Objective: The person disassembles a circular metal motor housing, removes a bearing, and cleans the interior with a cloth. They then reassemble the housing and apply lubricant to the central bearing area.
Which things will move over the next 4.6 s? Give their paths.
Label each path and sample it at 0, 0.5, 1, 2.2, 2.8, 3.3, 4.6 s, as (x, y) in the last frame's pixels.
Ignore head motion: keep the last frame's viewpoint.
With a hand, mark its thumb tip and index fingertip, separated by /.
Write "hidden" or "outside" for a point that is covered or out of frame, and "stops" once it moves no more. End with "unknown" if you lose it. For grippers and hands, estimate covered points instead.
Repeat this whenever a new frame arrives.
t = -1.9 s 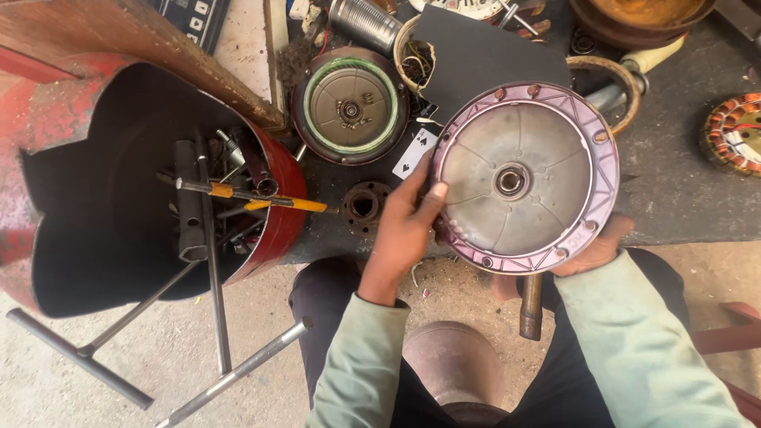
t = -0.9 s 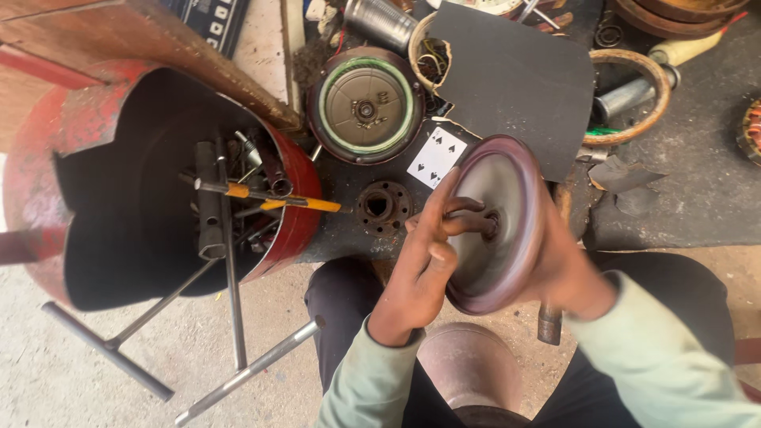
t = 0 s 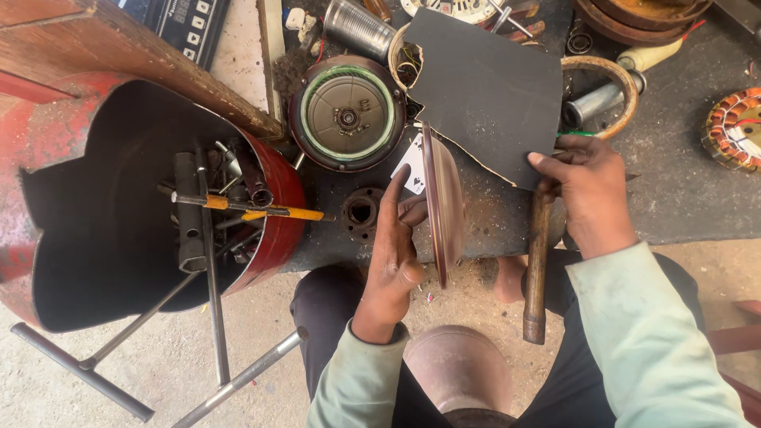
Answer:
purple-rimmed round motor cover: (441, 204) (444, 192) (474, 208) (450, 198) (447, 200) (445, 199) (451, 201)
dark gray sandpaper sheet: (487, 95) (516, 30) (513, 48) (503, 79) stops
oil bottle with red nozzle: (648, 55) (648, 55) (648, 55) (648, 55) (648, 55) (648, 55) (674, 91)
left hand: (403, 267)/(406, 170) (477, 295)/(413, 163) (494, 288)/(488, 195) (413, 233)/(395, 231) (413, 224)/(405, 228) (408, 227)/(402, 225) (414, 223)/(401, 218)
right hand: (537, 157)/(551, 142) (577, 4)/outside (591, 15)/outside (506, 196)/(519, 172) (493, 194)/(507, 168) (495, 196)/(508, 168) (689, 78)/(705, 65)

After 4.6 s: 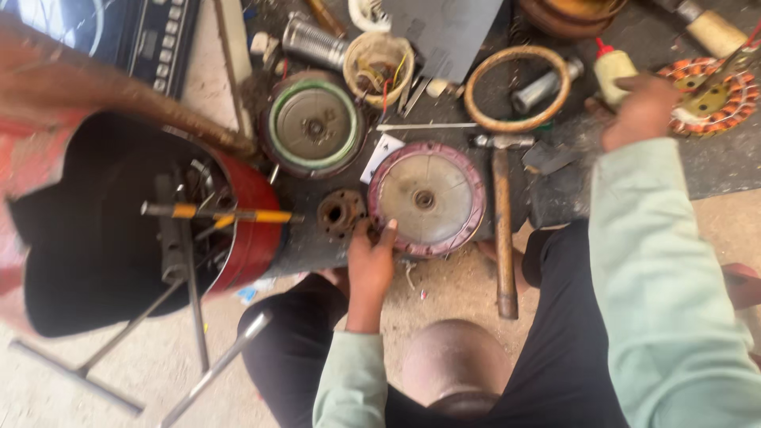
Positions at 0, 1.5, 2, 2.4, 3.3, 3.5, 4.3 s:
oil bottle with red nozzle: (615, 74) (452, 175) (467, 172) (467, 167) (469, 166) (469, 169) (477, 163)
right hand: (624, 60)/(639, 48) (438, 192)/(456, 155) (453, 186)/(470, 152) (453, 182)/(472, 148) (455, 181)/(475, 147) (456, 184)/(476, 149) (470, 171)/(488, 138)

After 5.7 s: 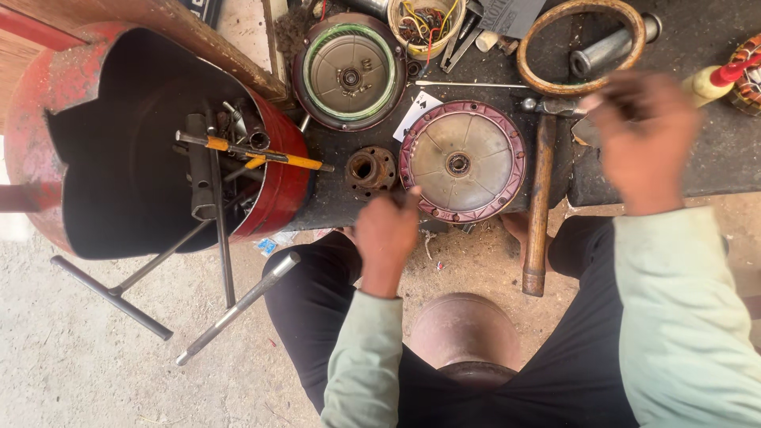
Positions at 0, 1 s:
rusty metal flange hub: (370, 171) (347, 176)
left hand: (415, 190)/(393, 204) (361, 173)/(316, 168)
right hand: (591, 105)/(605, 89) (510, 142)/(530, 112)

